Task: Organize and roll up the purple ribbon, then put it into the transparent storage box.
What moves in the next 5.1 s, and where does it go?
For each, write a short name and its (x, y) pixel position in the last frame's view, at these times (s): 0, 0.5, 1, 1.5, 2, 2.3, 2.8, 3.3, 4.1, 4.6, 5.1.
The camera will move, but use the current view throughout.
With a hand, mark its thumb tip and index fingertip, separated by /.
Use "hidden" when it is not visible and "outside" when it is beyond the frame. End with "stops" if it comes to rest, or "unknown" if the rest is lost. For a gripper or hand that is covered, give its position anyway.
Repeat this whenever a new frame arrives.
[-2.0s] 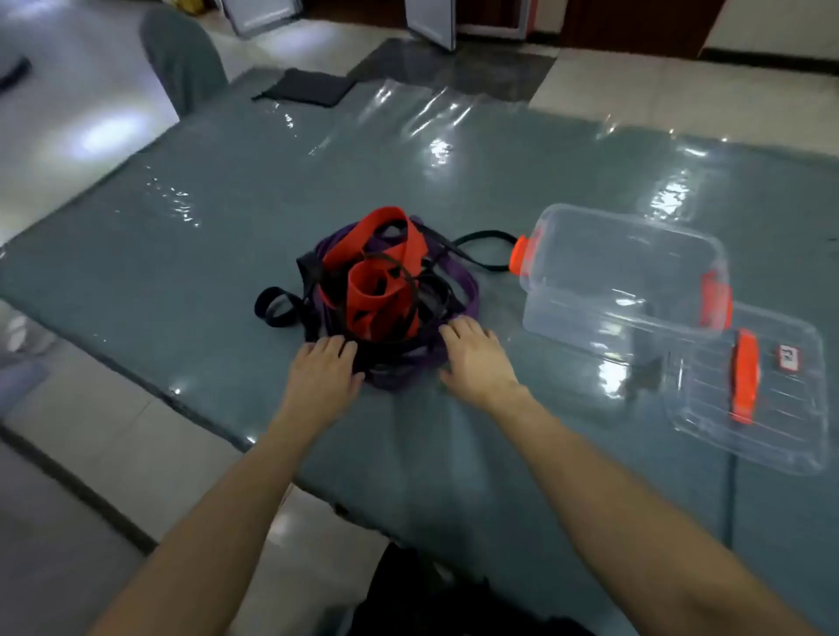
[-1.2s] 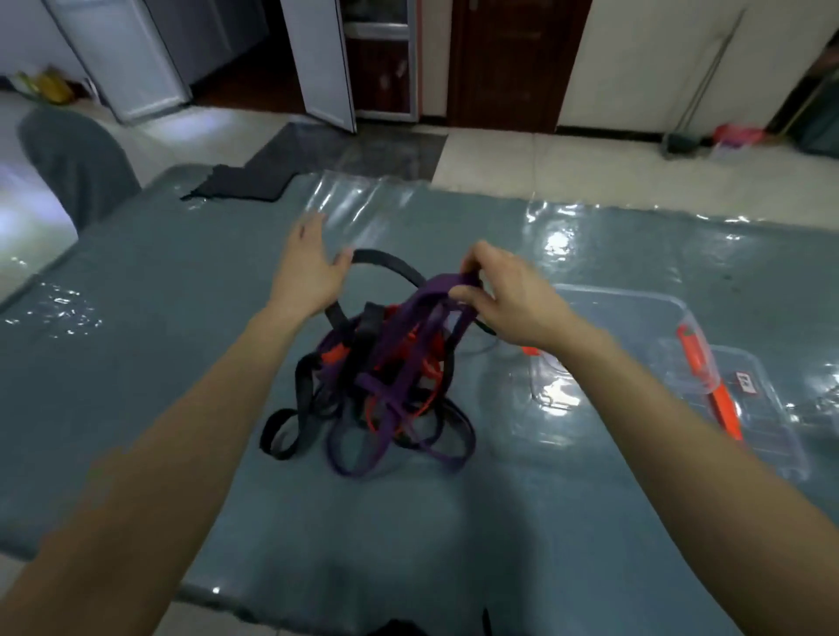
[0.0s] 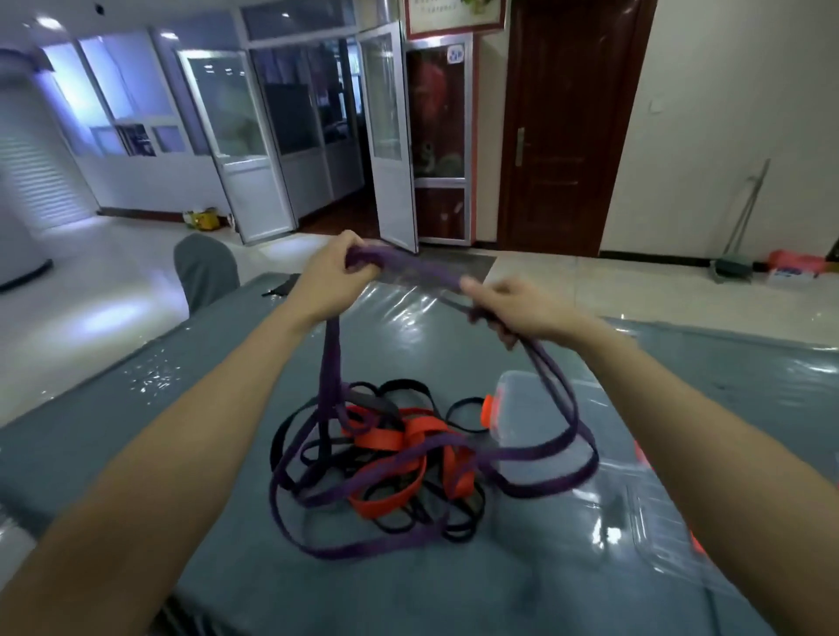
purple ribbon: (419, 275) (414, 332) (371, 283) (372, 324) (487, 350) (556, 319) (579, 402) (516, 470) (574, 543) (546, 554) (538, 553)
purple ribbon: (367, 485) (340, 505) (257, 505) (242, 513) (342, 540) (442, 575) (494, 617) (463, 603) (480, 573) (480, 580) (472, 587)
left hand: (381, 267)/(372, 265) (364, 298)/(359, 287) (301, 283)/(290, 275) (315, 370)/(305, 370) (386, 358)/(379, 364) (436, 252)/(442, 275) (440, 339)/(459, 328) (453, 409)/(447, 397) (462, 586)/(462, 532) (454, 584)/(447, 568) (428, 598)/(429, 562)
right hand: (457, 277)/(478, 322) (471, 358)/(494, 385) (446, 285)/(461, 309) (382, 328)/(407, 328) (578, 300)/(573, 337) (701, 303)/(684, 319) (725, 386)/(707, 399) (539, 474)/(554, 417) (700, 597)/(711, 562) outside/(615, 595) outside

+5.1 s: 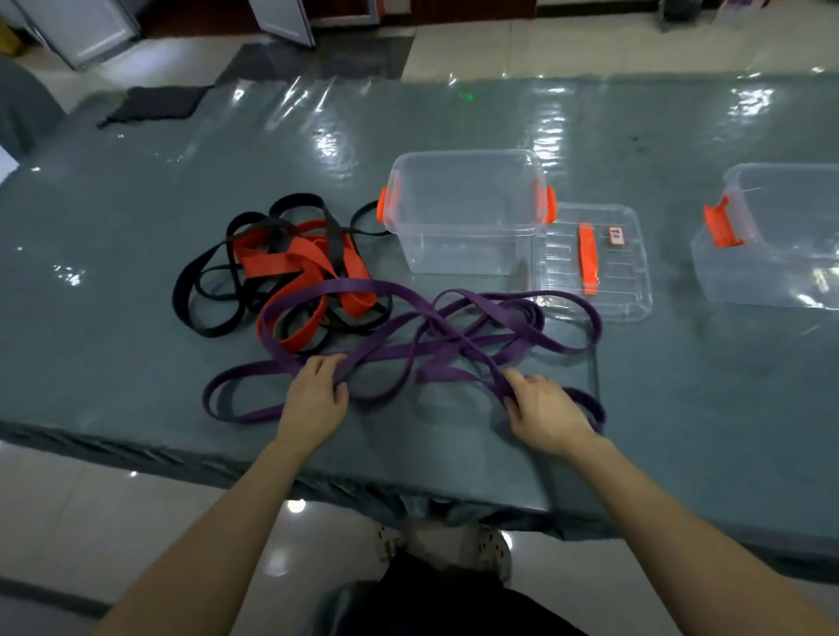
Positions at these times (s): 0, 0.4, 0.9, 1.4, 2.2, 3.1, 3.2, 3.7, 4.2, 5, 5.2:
purple ribbon: (439, 328) (449, 333) (413, 324) (296, 215) (256, 195) outside outside outside outside outside outside
purple ribbon: (374, 367) (389, 375) (394, 389) stops
left hand: (343, 385)/(341, 359) (349, 379)/(360, 382) (312, 372)/(297, 385) (223, 135)/(217, 140) (126, 199)/(132, 200) outside outside (387, 128)/(347, 121) outside outside outside
right hand: (510, 402)/(509, 380) (489, 311)/(501, 311) (438, 353)/(454, 335) (335, 328)/(379, 227) (362, 201)/(376, 197) (416, 57)/(429, 29) (433, 87)/(455, 65) outside outside (442, 121)/(496, 81) (490, 141)/(494, 136)

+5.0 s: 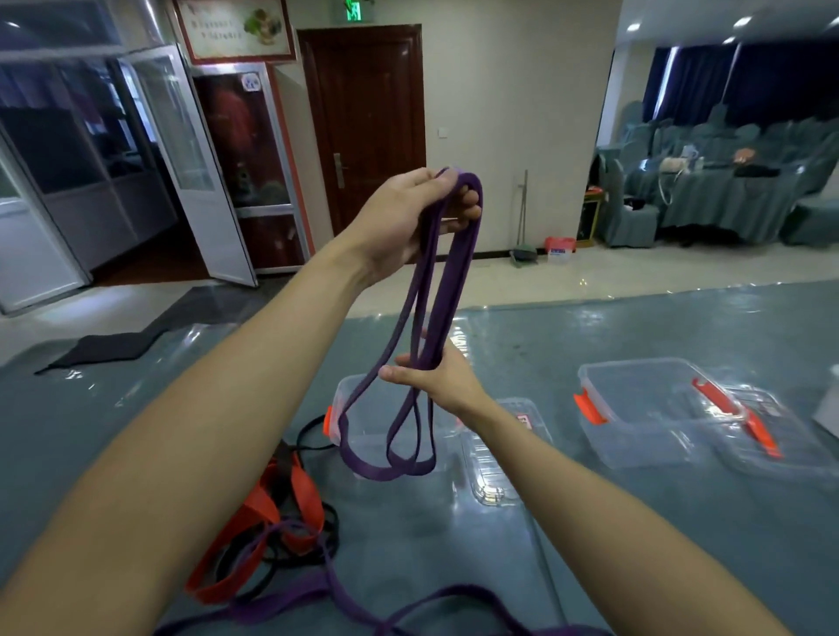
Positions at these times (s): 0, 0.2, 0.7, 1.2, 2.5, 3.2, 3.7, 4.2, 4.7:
purple ribbon: (426, 315) (429, 327) (468, 361) (497, 398) (522, 469) (533, 482) stops
purple ribbon: (341, 597) (341, 597) (341, 597) (341, 597) (341, 597) outside (248, 399) (188, 321) (187, 431)
left hand: (451, 180)/(468, 191) (429, 173)/(445, 188) (338, 397)/(336, 391) (493, 374)/(490, 386) (459, 533)/(454, 522) outside (227, 425)/(205, 414) (152, 349)/(156, 321) (192, 358)/(204, 307)
right hand: (379, 375)/(410, 343) (412, 377)/(415, 373) (482, 315)/(475, 308) (503, 334)/(496, 322) (516, 508)/(520, 510) (426, 633)/(423, 622) (312, 432)/(328, 412) (269, 393)/(276, 366) (198, 428)/(234, 351)

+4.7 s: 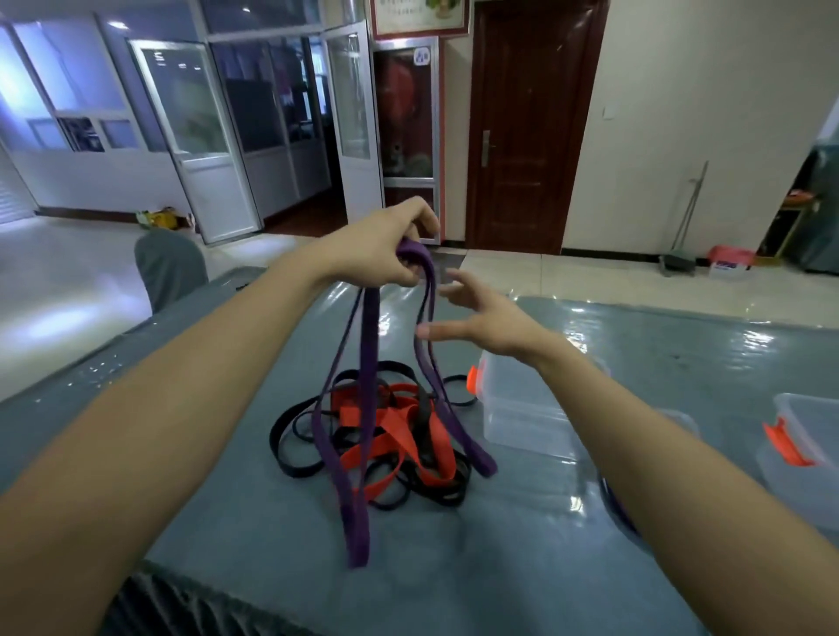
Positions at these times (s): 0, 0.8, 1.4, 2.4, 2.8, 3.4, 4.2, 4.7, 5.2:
purple ribbon: (387, 348) (420, 336) (434, 330) (622, 430) (667, 479) (672, 485) (664, 475) stops
red ribbon: (393, 435) (393, 435) (393, 435) (393, 435) (393, 435) (393, 435) (393, 435) (385, 432) (401, 458)
wide black ribbon: (328, 413) (328, 413) (328, 413) (328, 413) (328, 413) (328, 413) (328, 413) (328, 413) (362, 419)
left hand: (416, 283)/(434, 239) (462, 213)/(446, 223) (464, 154)/(450, 173) (636, 492)/(608, 439) (673, 527)/(656, 502) (644, 504)/(620, 464) (439, 511)/(432, 501) (354, 507)/(343, 453) (366, 424)/(361, 397)
right hand: (419, 342)/(436, 288) (418, 296)/(439, 284) (389, 366)/(397, 331) (590, 370)/(611, 377) (659, 394)/(663, 426) (656, 481)/(681, 458) (540, 519)/(540, 518) (392, 460)/(400, 413) (422, 501)/(431, 482)

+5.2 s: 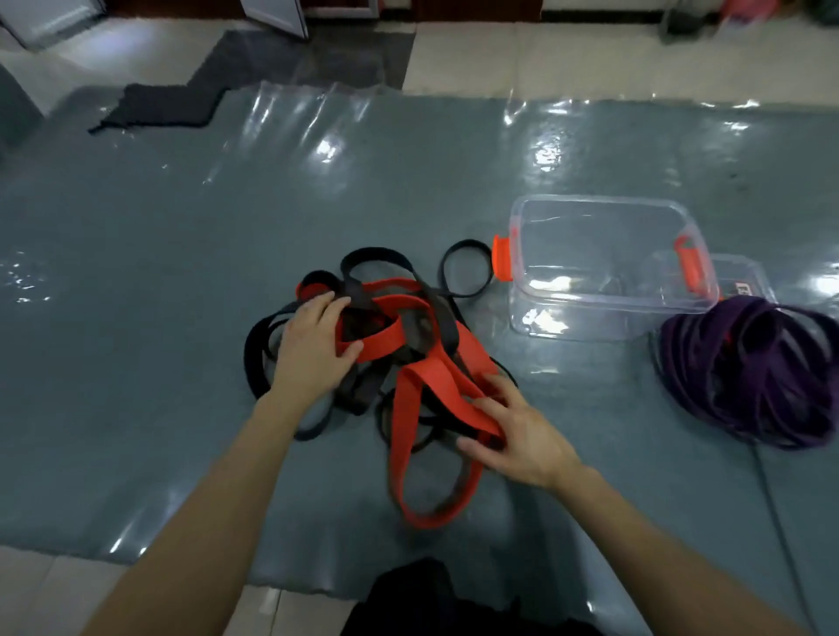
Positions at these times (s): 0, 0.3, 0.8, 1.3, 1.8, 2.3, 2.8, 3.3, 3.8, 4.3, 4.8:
red ribbon: (419, 380) (412, 382) (393, 407) (401, 365) (431, 379) (465, 384) (472, 480) (420, 481) (402, 456) (367, 439) (363, 426)
wide black ribbon: (347, 321) (341, 315) (334, 326) (393, 221) (452, 162) (407, 85) (331, 262) (451, 303) (455, 391) (343, 385) (400, 446)
left hand: (362, 343)/(345, 305) (367, 374)/(364, 371) (293, 398)/(284, 391) (348, 349)/(341, 316) (460, 263)/(379, 169) (408, 84)/(412, 80) (373, 181)/(390, 143) (379, 361)/(359, 278) (354, 370)/(346, 371) (158, 257)/(149, 211) (245, 448)/(254, 452)
right hand: (462, 438)/(463, 404) (448, 348)/(468, 297) (423, 344)/(431, 317) (439, 177)/(440, 133) outside outside (494, 277)/(474, 195) (487, 304)/(496, 281) (530, 435)/(546, 415) (430, 422)/(443, 360) (407, 478)/(445, 373)

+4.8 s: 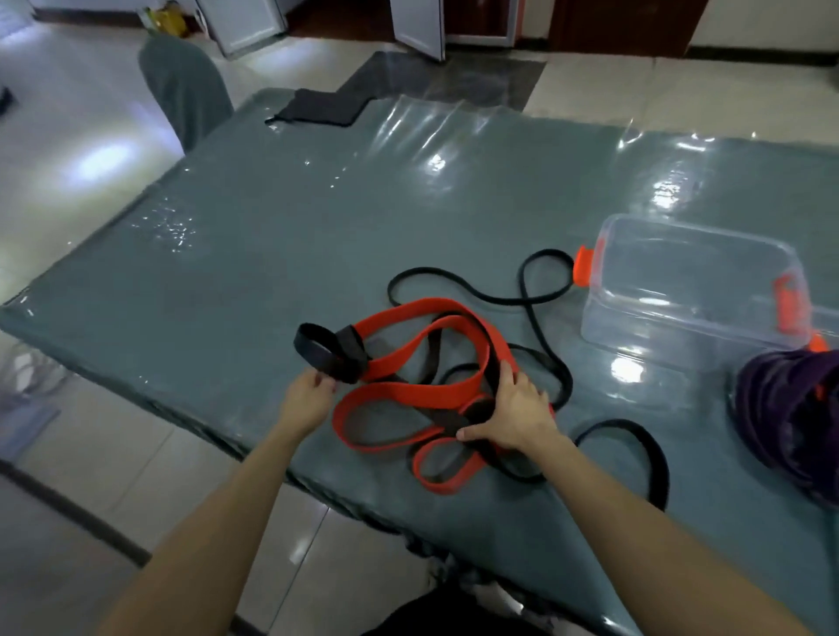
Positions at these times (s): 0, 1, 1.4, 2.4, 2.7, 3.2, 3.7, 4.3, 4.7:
red ribbon: (426, 387) (410, 383) (414, 388) (396, 398) (404, 397) (424, 396) stops
wide black ribbon: (452, 420) (463, 412) (497, 387) (474, 350) (525, 319) outside outside (795, 380) outside
thin black band: (505, 315) (505, 315) (505, 315) (502, 361) (501, 336) (501, 349) stops
left hand: (333, 374)/(338, 382) (350, 321)/(346, 307) (417, 375)/(391, 352) (362, 469)/(358, 408) (387, 403)/(374, 374) (751, 399)/(667, 256) (763, 336)/(785, 367) outside outside
right hand: (455, 436)/(507, 360) (480, 436)/(504, 411) (475, 424)/(462, 403) (435, 309)/(443, 306) (552, 231)/(558, 229) outside outside (796, 416)/outside (802, 434)/(792, 410)

